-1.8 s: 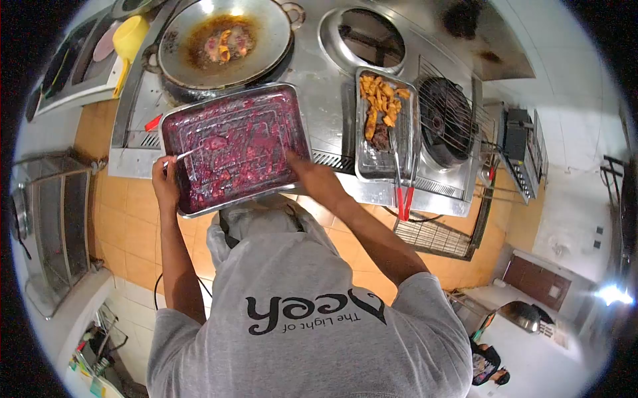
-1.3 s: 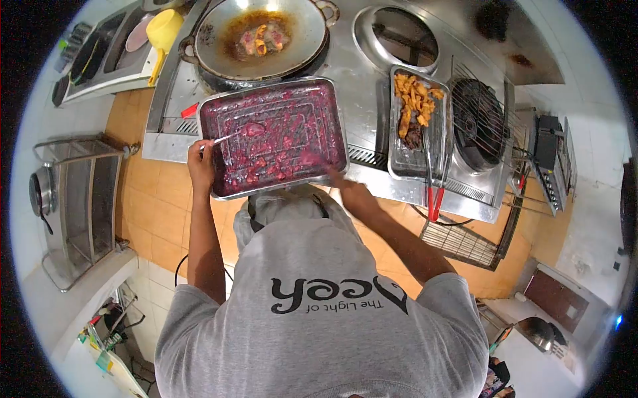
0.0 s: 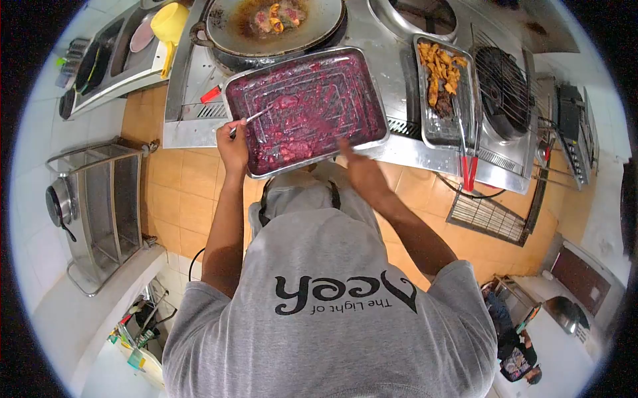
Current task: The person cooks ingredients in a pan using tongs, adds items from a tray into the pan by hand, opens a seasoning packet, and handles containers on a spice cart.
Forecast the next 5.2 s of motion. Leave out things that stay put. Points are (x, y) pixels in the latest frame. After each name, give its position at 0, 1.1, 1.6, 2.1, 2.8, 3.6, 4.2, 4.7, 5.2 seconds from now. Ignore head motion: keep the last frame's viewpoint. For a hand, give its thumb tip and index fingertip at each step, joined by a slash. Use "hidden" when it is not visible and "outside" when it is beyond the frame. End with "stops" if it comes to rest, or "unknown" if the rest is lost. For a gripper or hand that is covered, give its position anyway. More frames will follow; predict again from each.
metal spoon: (262, 112) (265, 109) (265, 109) (265, 108) (266, 108) (271, 110) (273, 110) (274, 106) (267, 106)
metal spoon: (336, 137) (291, 127) (282, 161) (314, 139) (338, 144) (343, 143) (309, 160) (309, 155) (290, 153)
left hand: (243, 123)/(241, 125) (239, 114)/(243, 115) (239, 111)/(241, 113) (239, 109)/(242, 112) (241, 111)/(244, 113) (246, 111)/(248, 112) (249, 109)/(250, 109) (250, 105)/(252, 106) (242, 107)/(244, 109)
right hand: (341, 161)/(345, 138) (312, 150)/(294, 129) (302, 176)/(293, 153) (327, 163)/(320, 138) (350, 172)/(344, 146) (368, 157)/(354, 145) (335, 169)/(320, 158) (325, 175)/(315, 153) (307, 166)/(294, 148)

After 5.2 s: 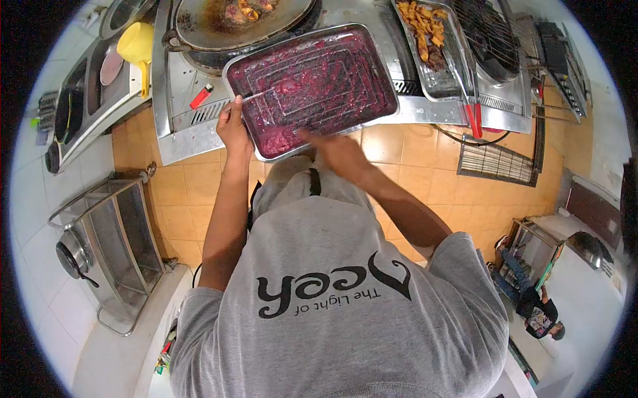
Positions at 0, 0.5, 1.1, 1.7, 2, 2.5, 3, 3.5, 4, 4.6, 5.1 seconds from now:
metal spoon: (261, 94) (243, 98) (259, 104) stops
metal spoon: (300, 133) (328, 85) (326, 124) (368, 88) (370, 89) hidden hidden hidden hidden hidden hidden
red Royco seasoning packet: hidden hidden hidden hidden hidden hidden hidden (416, 367) (416, 367) (418, 367) (404, 388)
small plastic bag of white powder: hidden hidden hidden hidden hidden hidden (420, 372) (420, 372) (420, 374) (430, 374) (429, 386)
left hand: (237, 100)/(240, 102) (227, 107)/(224, 104) (247, 117)/(238, 114) (253, 161)/(240, 160) (267, 262)/(265, 225) (347, 335)/(341, 329) (387, 368)/(381, 365) (408, 375)/(407, 374) (424, 371)/(425, 372) (433, 371)/(436, 373) (408, 389)/(406, 392)
right hand: (320, 143)/(303, 127) (347, 105)/(330, 87) (364, 128)/(341, 115) (392, 108)/(381, 78) (392, 108)/(375, 81) (362, 266)/(344, 266) (369, 342)/(359, 340) (368, 374)/(366, 371) (415, 377)/(416, 376) (417, 369)/(414, 372) (405, 386)/(402, 393)

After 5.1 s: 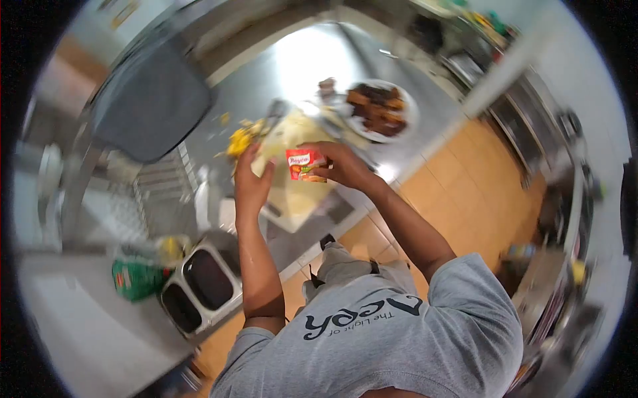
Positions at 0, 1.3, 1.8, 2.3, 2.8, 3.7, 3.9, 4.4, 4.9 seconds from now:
red Royco seasoning packet: (306, 165) (553, 317) (557, 302) (556, 304) (554, 298) stops
left hand: (272, 161)/(258, 145) (556, 314)/(554, 315) (562, 299)/(559, 301) (559, 299)/(558, 301) (558, 295)/(556, 294) stops
right hand: (316, 173)/(302, 146) (557, 327)/(562, 321) (561, 308)/(564, 306) (557, 309)/(558, 307) (552, 303)/(553, 301) stops

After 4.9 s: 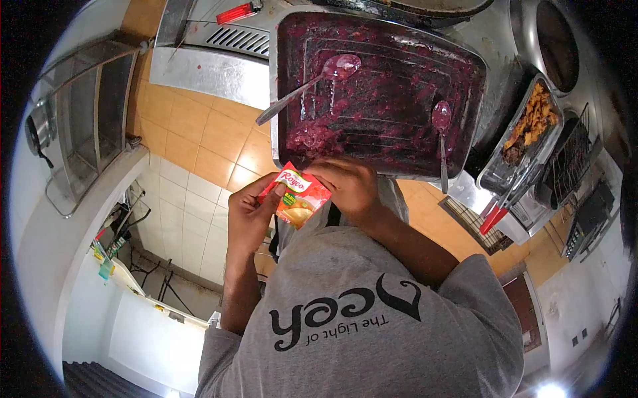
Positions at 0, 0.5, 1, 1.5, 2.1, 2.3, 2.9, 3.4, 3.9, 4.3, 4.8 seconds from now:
red Royco seasoning packet: (295, 196) (296, 196) (289, 206) (291, 234) (281, 333) (272, 338) (293, 344) (300, 339) stops
left hand: (283, 185)/(286, 176) (286, 185)/(289, 175) (277, 189)/(276, 172) (265, 254)/(259, 244) (292, 340)/(289, 337) (299, 342)/(298, 339) (321, 355)/(321, 353) (334, 358)/(332, 357) (324, 362)/(323, 362) (312, 359)/(311, 358) (288, 350)/(285, 347)
right hand: (315, 177)/(310, 167) (315, 179)/(310, 168) (314, 192)/(305, 178) (257, 259)/(243, 251) (279, 343)/(277, 342) (270, 345)/(270, 345) (292, 347)/(292, 347) (297, 344)/(296, 348) (300, 353)/(300, 355) (289, 343)/(290, 345) (274, 318)/(274, 320)

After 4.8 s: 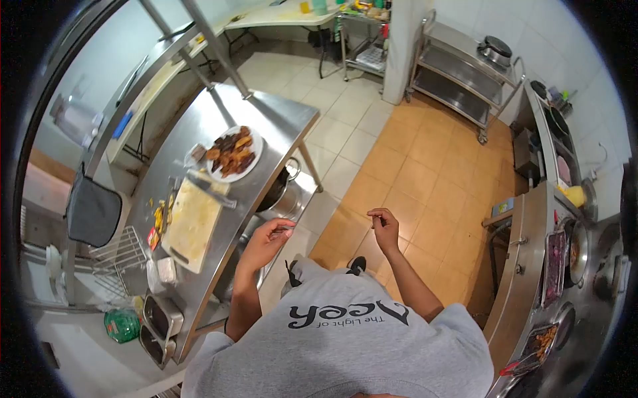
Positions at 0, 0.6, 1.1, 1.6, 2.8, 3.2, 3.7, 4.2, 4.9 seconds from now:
teal lidded plastic container: hidden hidden hidden hidden outside outside outside outside (340, 2)
left hand: (291, 233)/(294, 226) (381, 160)/(382, 160) (393, 64)/(393, 65) (378, 31)/(377, 33) outside outside outside unknown
right hand: (374, 216)/(369, 215) (383, 171)/(379, 170) (398, 78)/(395, 78) (397, 48)/(394, 48) outside outside outside unknown

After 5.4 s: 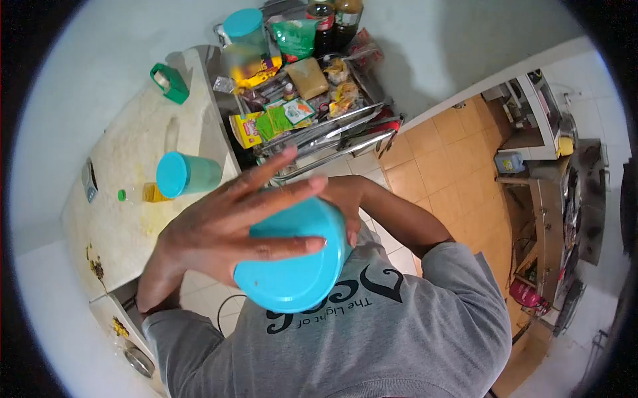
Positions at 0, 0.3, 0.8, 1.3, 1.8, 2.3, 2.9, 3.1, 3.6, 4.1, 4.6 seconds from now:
teal lidded plastic container: (294, 251) (322, 266) (340, 246) (346, 164) (297, 169) outside outside outside outside (142, 226) (214, 288)
left hand: (274, 283)/(316, 244) (309, 290)/(363, 283) (329, 304)/(385, 217) (281, 166)/(330, 163) (242, 128)/(293, 133) (251, 85)/(264, 79) (234, 132)/(240, 125) (233, 131)/(240, 124) (226, 130)/(238, 122) (144, 174)/(160, 167) (237, 279)/(257, 297)
right hand: (351, 252)/(270, 205) (380, 268)/(298, 228) (397, 255)/(323, 189) (371, 203)/(356, 144) (326, 203)/(280, 113) outside outside outside outside (138, 271)/(94, 193) (186, 354)/(150, 292)

